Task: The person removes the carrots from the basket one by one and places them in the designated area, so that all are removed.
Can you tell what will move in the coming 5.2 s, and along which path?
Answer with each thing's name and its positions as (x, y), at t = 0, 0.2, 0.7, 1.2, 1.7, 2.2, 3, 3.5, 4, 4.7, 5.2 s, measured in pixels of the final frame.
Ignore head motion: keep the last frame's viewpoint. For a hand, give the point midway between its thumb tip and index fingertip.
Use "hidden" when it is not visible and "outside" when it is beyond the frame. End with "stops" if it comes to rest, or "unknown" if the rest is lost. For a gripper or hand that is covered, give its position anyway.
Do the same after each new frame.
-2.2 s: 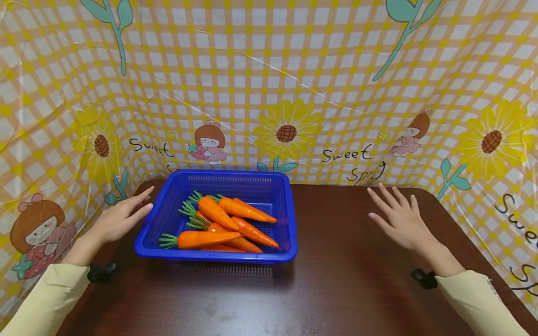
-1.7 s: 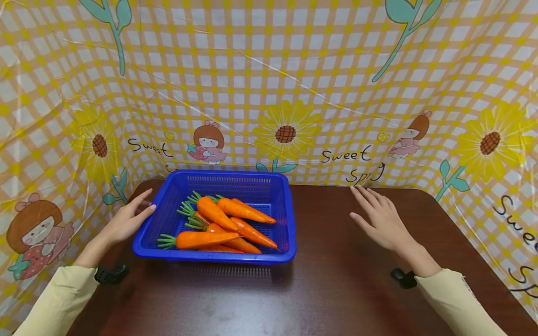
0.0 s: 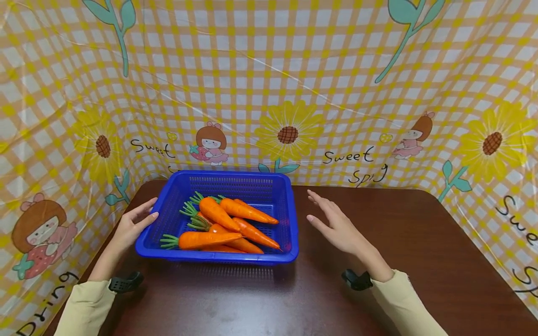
right hand: (321, 203) (315, 200) (299, 197) (278, 199) (266, 202) (257, 198) (247, 197) (245, 197) (247, 200) (249, 203) (248, 206)

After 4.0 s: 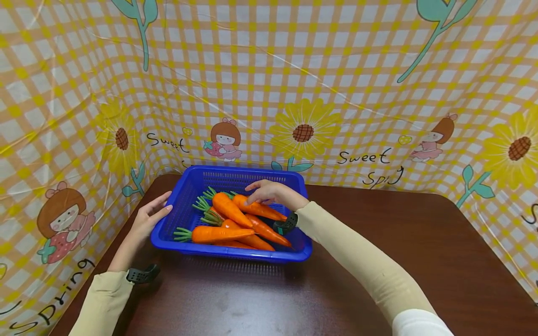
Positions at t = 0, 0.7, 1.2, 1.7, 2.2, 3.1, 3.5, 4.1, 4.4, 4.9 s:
orange carrot with green top: (258, 209) (257, 209) (257, 210) (257, 209) (257, 210) (261, 208) (264, 207) (272, 203) (276, 203) (287, 200)
right hand: (260, 197) (261, 201) (260, 203) (260, 204) (260, 204) (265, 201) (268, 198) (279, 193) (282, 191) (293, 187)

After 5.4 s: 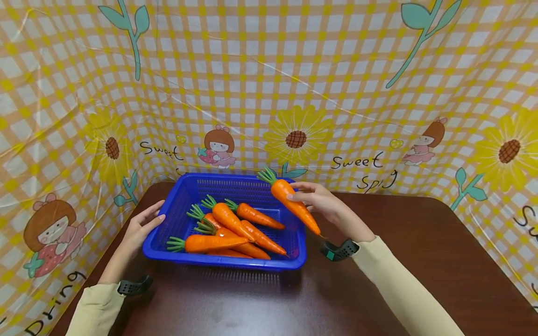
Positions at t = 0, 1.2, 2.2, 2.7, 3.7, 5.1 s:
orange carrot with green top: (295, 204) (324, 215) (325, 227) (320, 234) (318, 239) (315, 241)
right hand: (303, 191) (335, 200) (338, 211) (333, 221) (332, 226) (334, 229)

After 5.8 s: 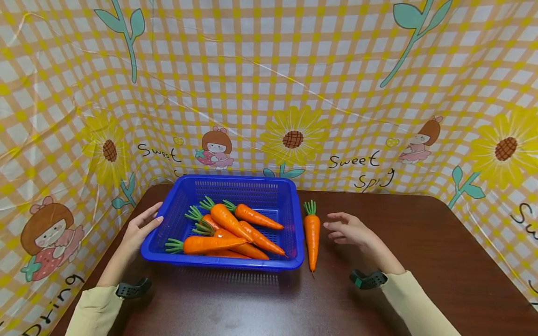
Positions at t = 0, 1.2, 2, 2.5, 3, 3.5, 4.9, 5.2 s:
right hand: (339, 219) (334, 198) (301, 197) (281, 200) (267, 200) (252, 203) (226, 223) (223, 226)

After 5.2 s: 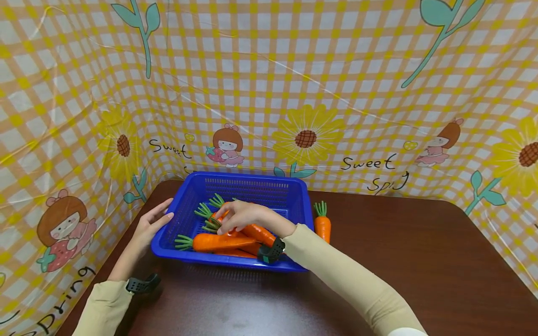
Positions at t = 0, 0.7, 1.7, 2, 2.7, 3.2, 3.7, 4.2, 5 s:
orange carrot with green top: (221, 243) (221, 243) (219, 248) (218, 248) (218, 248) (221, 248) (223, 249) (229, 246) (242, 242)
right hand: (233, 225) (233, 232) (234, 243) (232, 245) (230, 245) (233, 247) (235, 247) (240, 241) (252, 239)

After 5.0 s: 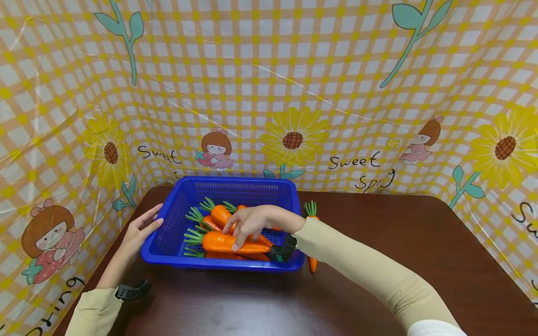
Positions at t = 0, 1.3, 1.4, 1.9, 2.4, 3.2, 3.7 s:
orange carrot with green top: (233, 244) (239, 226) (242, 225) (251, 217) (266, 215) (288, 218) (305, 219)
right hand: (242, 240) (248, 218) (250, 217) (263, 211) (279, 207) (301, 210) (320, 210)

